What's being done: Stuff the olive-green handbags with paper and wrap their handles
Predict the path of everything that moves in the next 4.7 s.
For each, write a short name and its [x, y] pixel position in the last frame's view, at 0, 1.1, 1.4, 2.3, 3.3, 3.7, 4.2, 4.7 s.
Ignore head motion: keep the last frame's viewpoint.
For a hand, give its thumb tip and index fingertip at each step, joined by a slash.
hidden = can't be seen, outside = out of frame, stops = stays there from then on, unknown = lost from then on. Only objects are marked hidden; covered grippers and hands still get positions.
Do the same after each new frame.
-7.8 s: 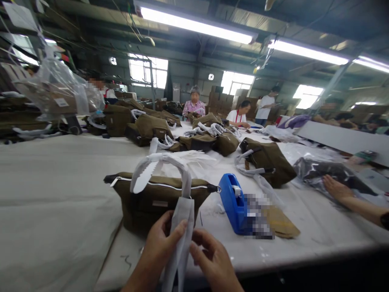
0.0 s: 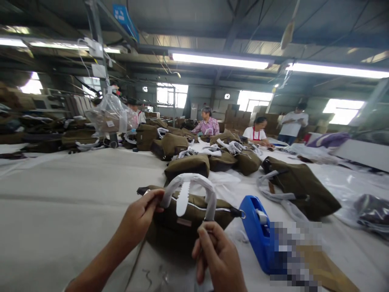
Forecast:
olive-green handbag with paper-wrapped handles: [187, 221] [170, 243] [171, 244] [174, 236] [172, 235] stops
brown hang tag with barcode label: [204, 280] [199, 263] [198, 260] [185, 252] [181, 251] [172, 250] stops
left hand: [160, 197]/[165, 195] [137, 218]/[136, 221] [140, 221]/[135, 227] [176, 238]/[181, 235] [174, 232]/[179, 233] [171, 232]/[176, 235] stops

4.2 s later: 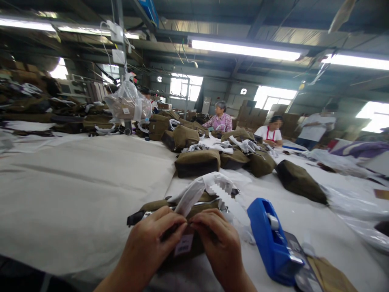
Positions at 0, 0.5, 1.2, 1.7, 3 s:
olive-green handbag with paper-wrapped handles: [181, 225] [181, 226] [184, 230] [187, 224] [194, 214]
left hand: [182, 223]/[185, 226] [182, 223]/[185, 227] [165, 223]/[170, 215] [162, 219]/[157, 203] [201, 207]/[201, 195]
right hand: [198, 222]/[193, 225] [196, 223]/[193, 226] [212, 224]/[210, 215] [229, 213]/[233, 198] [201, 199]/[200, 190]

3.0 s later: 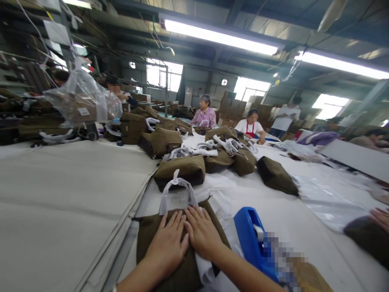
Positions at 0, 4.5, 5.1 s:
olive-green handbag with paper-wrapped handles: [179, 247] hidden [200, 202]

